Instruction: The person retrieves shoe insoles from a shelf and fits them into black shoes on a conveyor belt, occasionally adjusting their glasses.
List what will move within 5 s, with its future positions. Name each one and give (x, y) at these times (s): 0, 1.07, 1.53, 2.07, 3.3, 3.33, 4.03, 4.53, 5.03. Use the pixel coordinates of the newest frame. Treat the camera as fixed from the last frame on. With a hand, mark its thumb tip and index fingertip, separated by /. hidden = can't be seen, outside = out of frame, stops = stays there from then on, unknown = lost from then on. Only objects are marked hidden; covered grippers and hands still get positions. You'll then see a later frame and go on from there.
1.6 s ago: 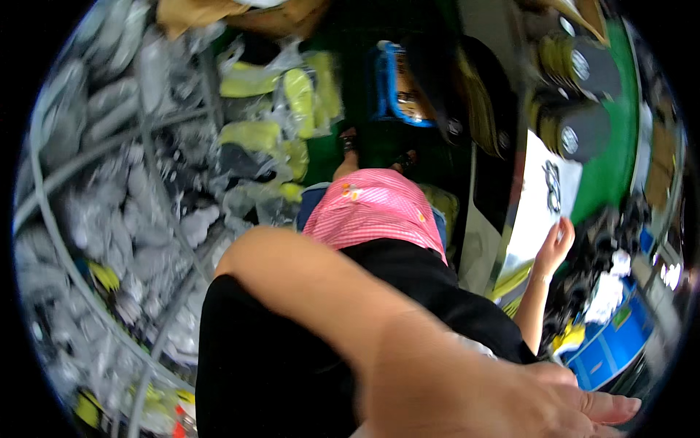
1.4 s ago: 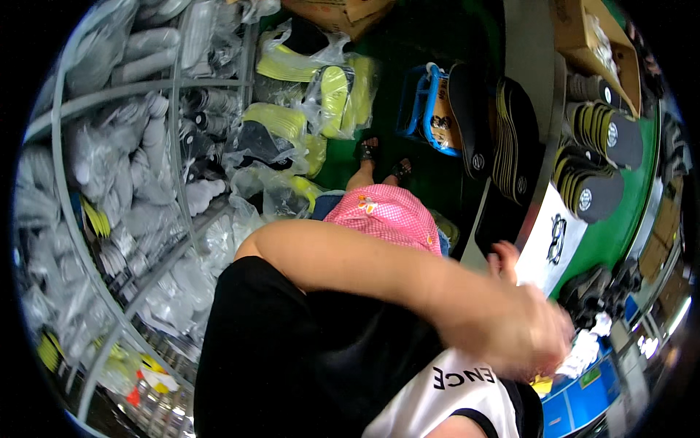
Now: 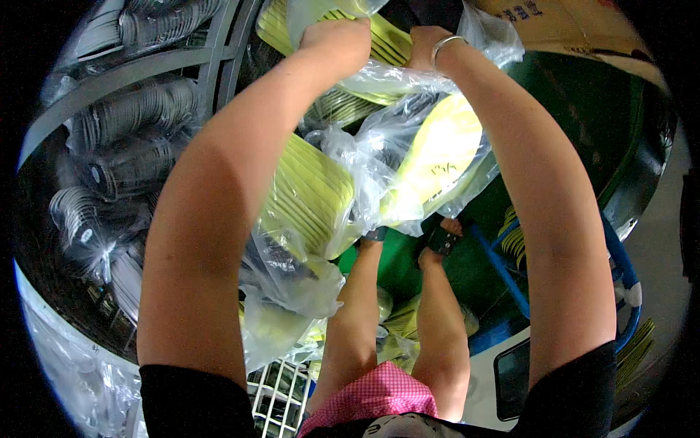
left hand: (363, 40)/(356, 33) (351, 32)/(375, 13) outside unknown
right hand: (400, 70)/(414, 54) (403, 19)/outside (439, 20)/(457, 3) unknown

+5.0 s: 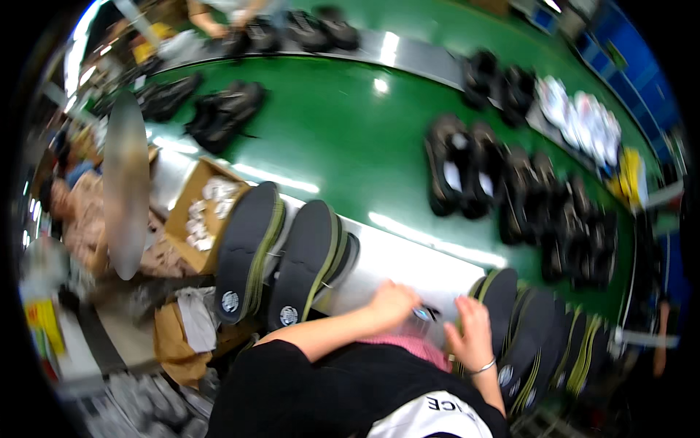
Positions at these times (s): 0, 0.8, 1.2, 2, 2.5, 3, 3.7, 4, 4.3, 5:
black-framed glasses: (424, 313) (433, 321) (471, 300) hidden hidden hidden hidden hidden hidden hidden
black shoe: (446, 164) (446, 164) (446, 164) (446, 164) (446, 164) (432, 165) (423, 175) (422, 175) (421, 175) (411, 179)
black insole with yellow underside: hidden hidden hidden hidden (496, 318) (498, 317) (469, 192) (473, 172) (466, 170) (443, 204)
left hand: (409, 306)/(410, 304) (425, 277)/(440, 299) (438, 264)/(441, 257) outside (463, 151)/(463, 120) (451, 218)/(444, 202) (435, 137)/(430, 138) (428, 138)/(423, 140) (426, 137)/(421, 139) (414, 140)/(407, 146)
right hand: (448, 326)/(458, 301) (452, 312)/(452, 310) (513, 292)/(503, 289) unknown

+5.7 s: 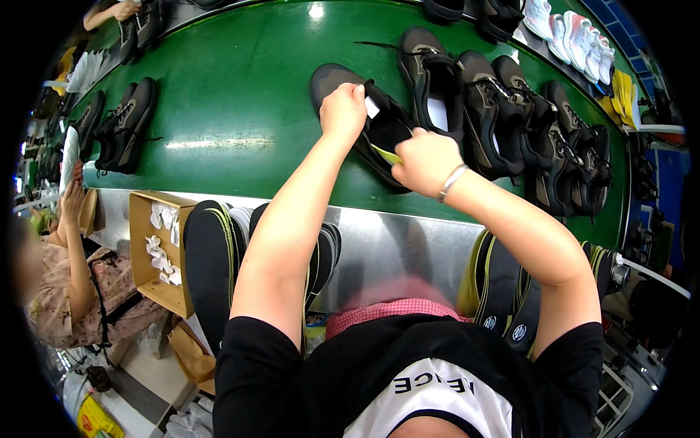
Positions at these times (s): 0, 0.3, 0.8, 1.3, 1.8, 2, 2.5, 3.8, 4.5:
black shoe: (370, 123) (370, 130) (362, 129) (364, 127) (358, 127) (361, 131) (307, 112) (268, 109) (268, 109)
black shoe: (431, 83) (431, 83) (431, 83) (431, 83) (431, 83) (431, 83) (409, 78) (383, 123) (471, 134)
black insole with yellow underside: (396, 153) (399, 145) (380, 141) (377, 141) (375, 140) (382, 149) (319, 120) hidden hidden
left hand: (360, 85)/(356, 91) (359, 84)/(357, 89) (360, 87)/(357, 90) (357, 95)/(353, 96) (350, 94)/(343, 93) (362, 101)/(351, 90) (272, 78)/(278, 61) (404, 142)/(371, 112) (495, 155)/(466, 112)
right hand: (403, 167)/(410, 161) (410, 152)/(419, 148) (395, 157)/(393, 150) (396, 161)/(394, 159) (397, 189)/(401, 179) (401, 138)/(394, 117) (416, 146)/(429, 122) (551, 168)/(570, 154) (590, 202)/(603, 197)

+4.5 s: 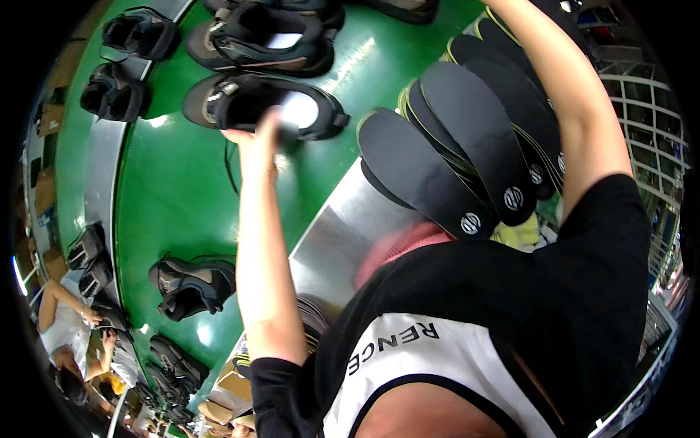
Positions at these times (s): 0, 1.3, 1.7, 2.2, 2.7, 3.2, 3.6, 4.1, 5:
black shoe: (266, 106) (259, 141) (246, 161) (221, 213) (221, 213) (238, 177) (234, 180) (230, 196) (221, 212)
black insole with yellow underside: (476, 137) (478, 109) hidden hidden (268, 199) (352, 220) (287, 172) (237, 225) (247, 181)
left hand: (276, 111)/(229, 118) (219, 116)/(211, 115) (223, 109)/(221, 109) (233, 105)/(194, 108) (213, 151)/(230, 108) (256, 139)/(247, 126) (217, 140)/(216, 143) (209, 155)/(211, 153) (205, 160)/(206, 156)
right hand: outside (496, 99)/(485, 102) unknown

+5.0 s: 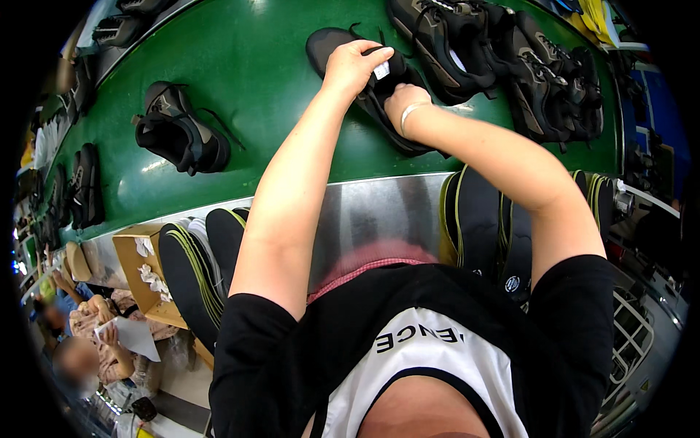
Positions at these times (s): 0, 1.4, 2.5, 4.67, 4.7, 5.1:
black shoe: (372, 93) (227, 108) stops
black shoe: (440, 49) (411, 76) (397, 83) (362, 104) (362, 101) (353, 94)
black shoe: (481, 38) (461, 63) (394, 53) stops
black insole with yellow underside: (392, 101) (226, 121) stops
left hand: (391, 53)/(383, 51) (418, 85)/(420, 54) (404, 31)/(397, 28) (376, 55)/(366, 52) (374, 53)/(364, 51) (366, 44)/(356, 42)
right hand: (402, 119)/(399, 110) (451, 111)/(468, 96) (525, 143)/(520, 134) (427, 109)/(440, 106) (418, 107)/(431, 103) (378, 120)/(391, 97)

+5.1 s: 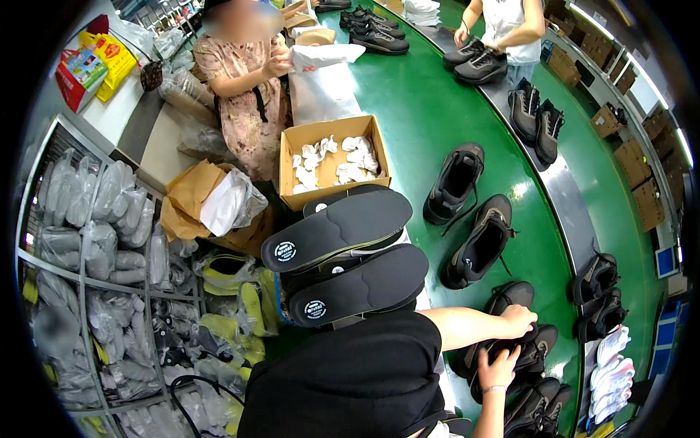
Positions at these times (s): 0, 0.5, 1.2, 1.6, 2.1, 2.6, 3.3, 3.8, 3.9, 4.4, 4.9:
black shoe: (492, 328) (491, 332) (489, 329) (488, 322) (488, 322) (492, 307) (491, 264) stops
black shoe: (536, 350) (536, 350) (536, 350) (536, 350) (536, 350) (536, 350) (516, 352) (514, 349) (512, 348) (506, 343) (501, 344)
black insole with yellow underside: (490, 364) (488, 364) (483, 349) (485, 342) (488, 332) (490, 322) (490, 275) stops
black insole with yellow underside: hidden hidden hidden hidden hidden hidden outside outside (477, 433) (483, 371) (498, 370)
left hand: (531, 329)/(530, 322) (528, 329)/(529, 322) (524, 328)/(527, 321) (522, 326)/(525, 318) (520, 323)/(521, 316) (515, 308)/(523, 306) (488, 374)/(497, 359) (520, 357)/(538, 347) (530, 348)/(536, 340) (526, 341)/(525, 336) (526, 339)/(526, 332)
right hand: (486, 353)/(501, 355) (492, 357)/(497, 360) (484, 344)/(489, 345) (475, 349)/(477, 342) (472, 353)/(472, 355) (465, 344)/(479, 330) outside outside outside (490, 359)/(490, 364) (486, 382)/(484, 388)

